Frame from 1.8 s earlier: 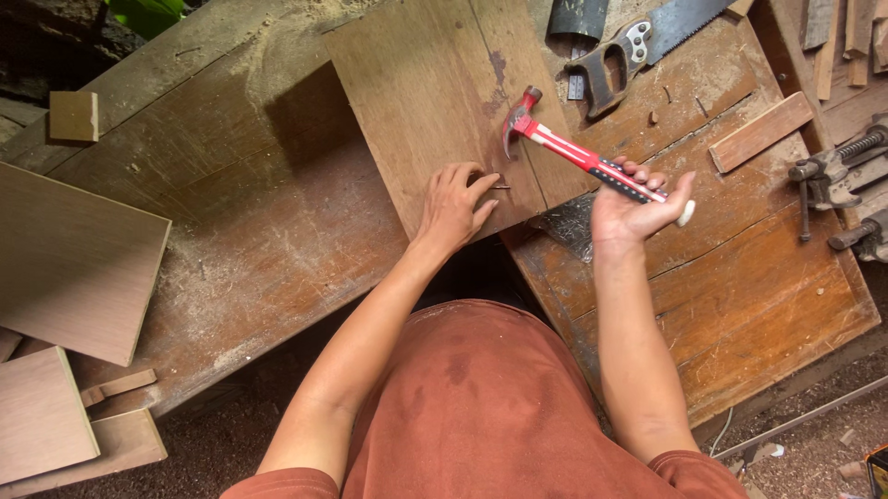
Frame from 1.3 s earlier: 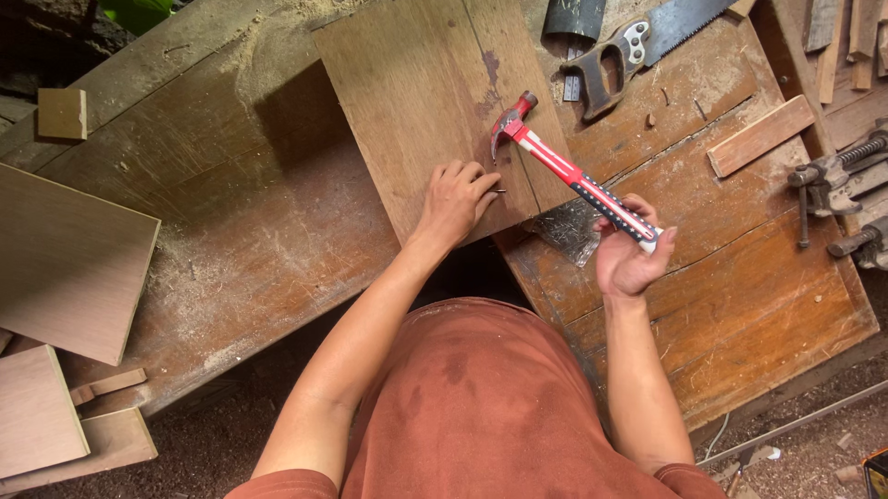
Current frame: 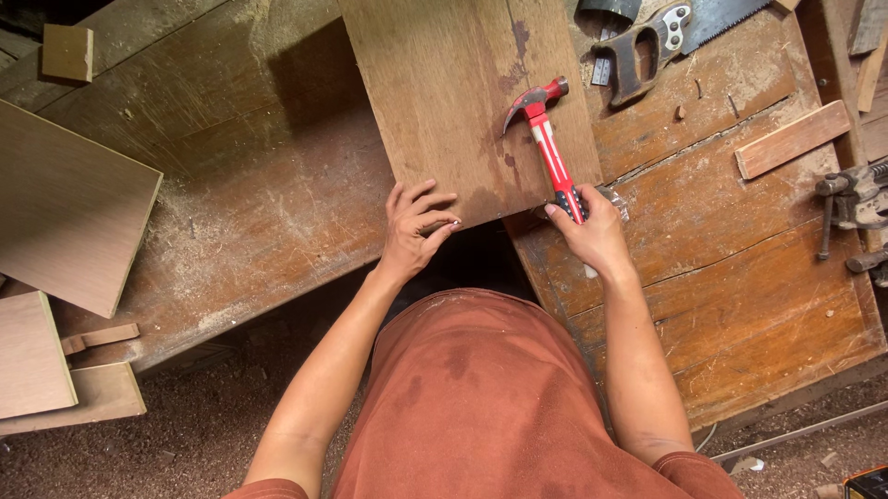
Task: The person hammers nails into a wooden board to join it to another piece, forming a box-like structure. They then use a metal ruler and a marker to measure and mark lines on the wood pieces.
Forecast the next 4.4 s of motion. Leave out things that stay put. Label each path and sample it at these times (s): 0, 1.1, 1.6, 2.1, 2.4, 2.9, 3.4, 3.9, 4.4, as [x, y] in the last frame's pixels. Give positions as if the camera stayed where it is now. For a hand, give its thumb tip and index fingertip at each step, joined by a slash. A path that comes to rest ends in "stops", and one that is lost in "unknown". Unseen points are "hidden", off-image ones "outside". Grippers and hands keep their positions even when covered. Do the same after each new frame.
red claw hammer: [558, 173] [561, 225] [534, 283] [511, 284] [522, 282] [532, 275] [513, 276] [514, 273] [541, 266]
left hand: [456, 227]/[457, 226] [456, 225]/[458, 221] [456, 224]/[457, 217] [456, 223]/[457, 218] [458, 222]/[460, 216] [457, 221]/[459, 217] [459, 222]/[459, 216] [461, 219]/[460, 217] [464, 223]/[449, 183]
right hand: [550, 209]/[567, 202] [552, 252]/[555, 225] [529, 304]/[531, 287] [513, 300]/[513, 282] [520, 301]/[523, 282] [527, 295]/[529, 278] [518, 297]/[520, 277] [519, 295]/[519, 278] [537, 287]/[538, 274]

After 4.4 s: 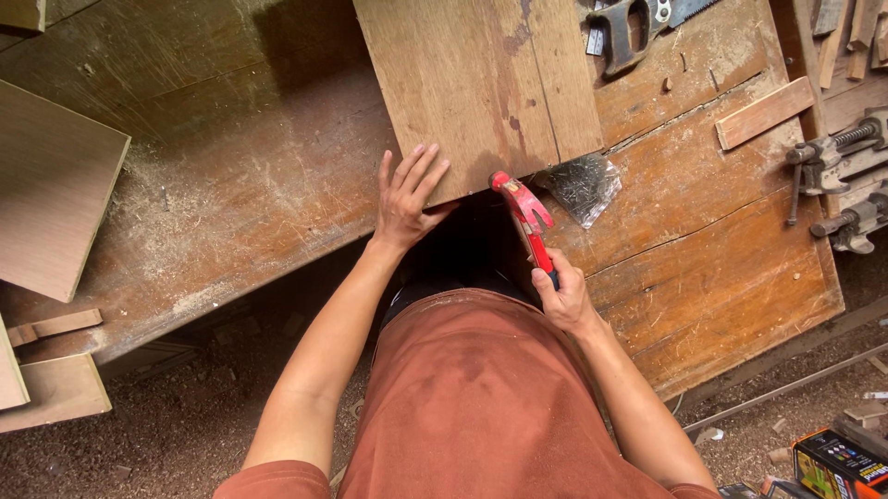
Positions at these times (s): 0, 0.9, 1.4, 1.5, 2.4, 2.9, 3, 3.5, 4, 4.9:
red claw hammer: [537, 248] [539, 250] [541, 245] [541, 245] [528, 243] [545, 236] [546, 237] [561, 253] [580, 226] [486, 175]
left hand: [459, 206]/[447, 163] [463, 196]/[460, 176] [457, 195]/[460, 175] [455, 194]/[458, 176] [463, 202]/[452, 163] [459, 195]/[454, 167] [460, 197]/[454, 168] [500, 216]/[495, 162] [498, 210]/[501, 211] [448, 140]/[435, 99]
right hand: [534, 269]/[533, 256] [537, 271]/[538, 255] [539, 267]/[539, 251] [540, 268]/[540, 251] [529, 268]/[526, 256] [541, 259]/[538, 251] [542, 260]/[539, 251] [585, 306]/[566, 238] [593, 223]/[595, 210] [449, 161]/[464, 169]

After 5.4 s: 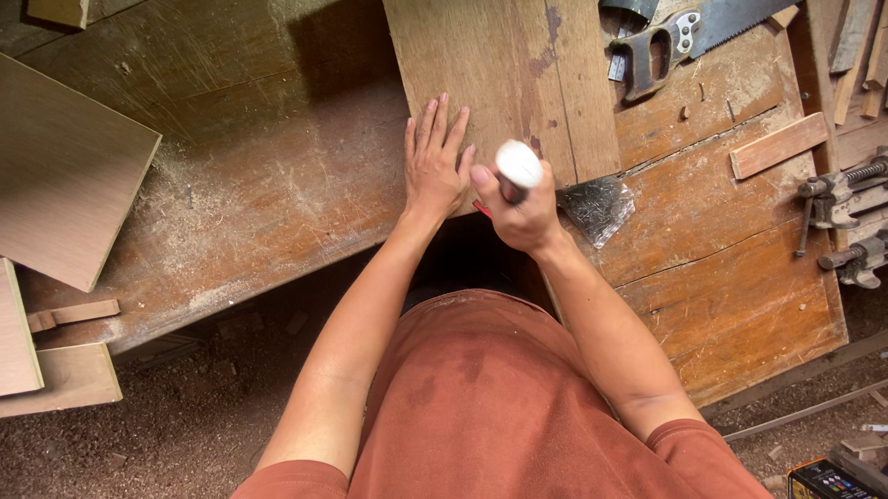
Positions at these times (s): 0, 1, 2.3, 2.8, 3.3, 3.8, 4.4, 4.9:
red claw hammer: [511, 190] [541, 233] [612, 268] [589, 245] [589, 237] [582, 226] stops
left hand: [471, 148]/[463, 106] [477, 156]/[486, 120] [586, 281]/[587, 264] [580, 261]/[571, 251] [588, 251]/[580, 240] [583, 237]/[567, 237] [580, 234]/[563, 234] [581, 235]/[574, 226]
right hand: [476, 170]/[486, 185] [564, 194]/[553, 220] [645, 241]/[627, 249] [584, 240]/[582, 237] [583, 242]/[591, 234] [581, 248]/[576, 239] [576, 249]/[578, 238] [591, 246]/[595, 247]

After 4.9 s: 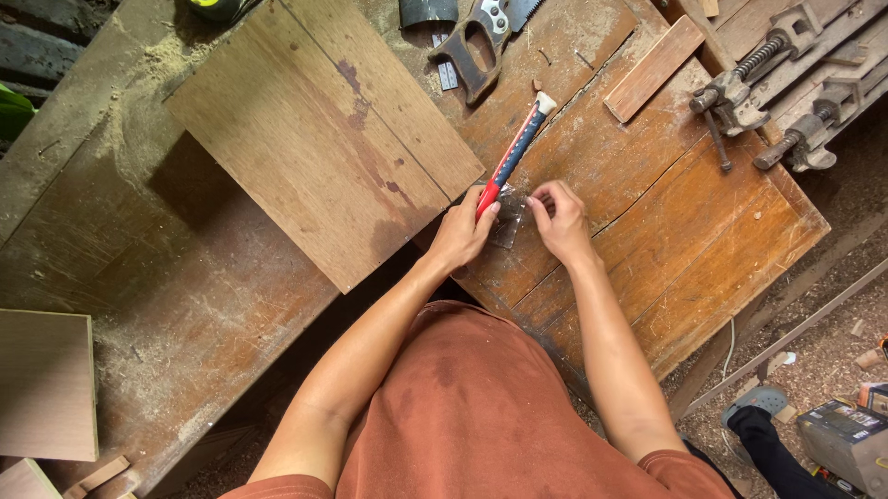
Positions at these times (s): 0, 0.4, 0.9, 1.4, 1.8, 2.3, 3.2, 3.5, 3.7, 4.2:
red claw hammer: [491, 194] [504, 194] [475, 182] [431, 169] [438, 162] [464, 185] [454, 180] [461, 178] [460, 179] [467, 181]
small metal nail: [529, 201] [496, 214] [467, 200] [424, 178] [417, 172] [399, 174] [416, 204] [420, 214] [417, 208] [414, 205]
left hand: [495, 206]/[491, 197] [491, 222]/[492, 205] [463, 202]/[471, 204] [419, 179]/[429, 177] [410, 174]/[420, 176] [392, 181]/[403, 187] [412, 213]/[410, 197] [418, 219]/[416, 214] [414, 215]/[414, 210] [413, 212]/[410, 207]
right hand: [528, 202]/[533, 199] [498, 218]/[510, 210] [480, 194]/[490, 182] [445, 201]/[419, 184] [436, 187]/[428, 176] [461, 194]/[445, 181] [435, 178]/[443, 182] [441, 176]/[449, 184] [440, 176]/[449, 182] [450, 179]/[457, 185]

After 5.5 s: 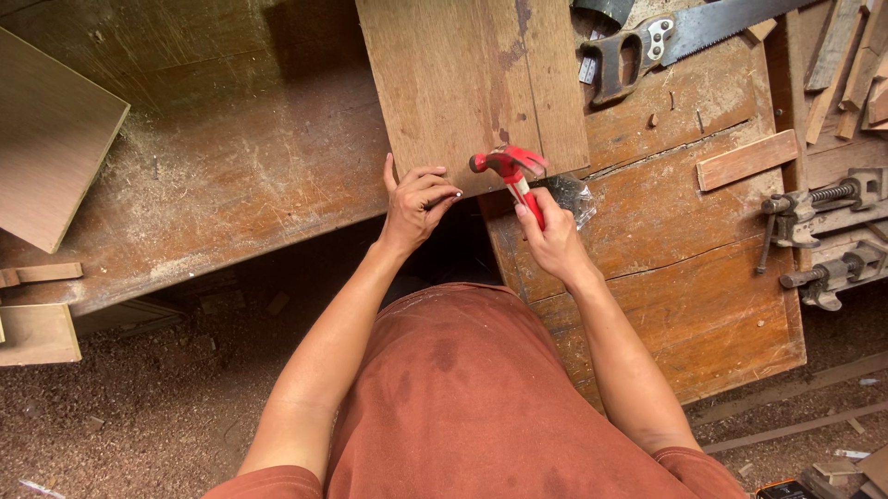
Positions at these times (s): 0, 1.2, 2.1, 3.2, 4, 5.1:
red claw hammer: [531, 208] [528, 243] [533, 229] [545, 229] stops
left hand: [457, 199]/[457, 193] [461, 203]/[459, 196] [432, 213]/[441, 172] [456, 196]/[452, 188] [457, 186]/[458, 178] [460, 189]/[462, 182]
right hand: [519, 205]/[523, 204] [523, 249]/[526, 222] [530, 237]/[535, 217] [538, 239]/[545, 217] stops

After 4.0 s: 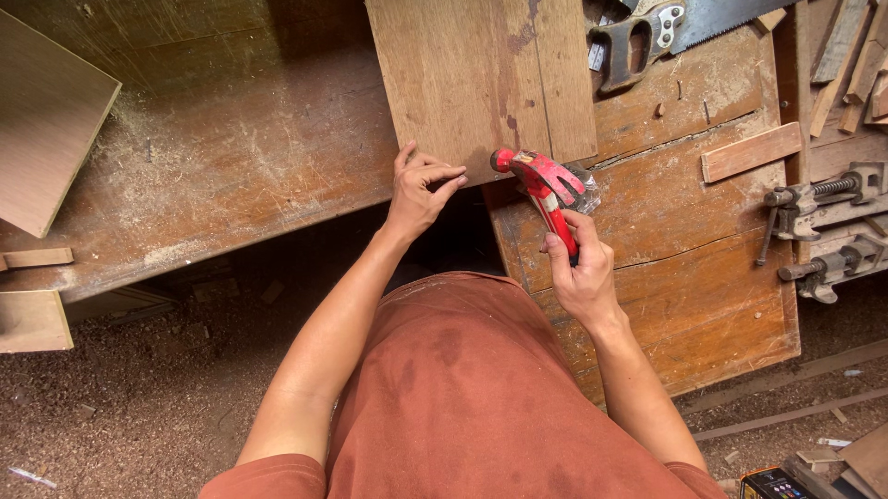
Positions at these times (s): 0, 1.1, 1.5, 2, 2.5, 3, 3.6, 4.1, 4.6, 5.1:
red claw hammer: [558, 225] [555, 224] [555, 224] [551, 223] [545, 225] [532, 228] [529, 230] [537, 219] [561, 235] [528, 236]
left hand: [462, 181]/[463, 172] [465, 183]/[466, 177] [467, 183]/[472, 179] [470, 183]/[468, 176] [469, 186]/[469, 179] [468, 187]/[468, 179] [468, 186]/[466, 179] [466, 199]/[458, 154] [453, 201]/[460, 158] [454, 201]/[460, 160]
right hand: [550, 234]/[557, 213] [545, 233]/[552, 213] [545, 233]/[552, 212] [543, 232]/[549, 212] [539, 234]/[544, 214] [531, 239]/[536, 218] [525, 237]/[528, 218] [530, 247]/[534, 206] [556, 255]/[568, 219] [527, 251]/[533, 217]

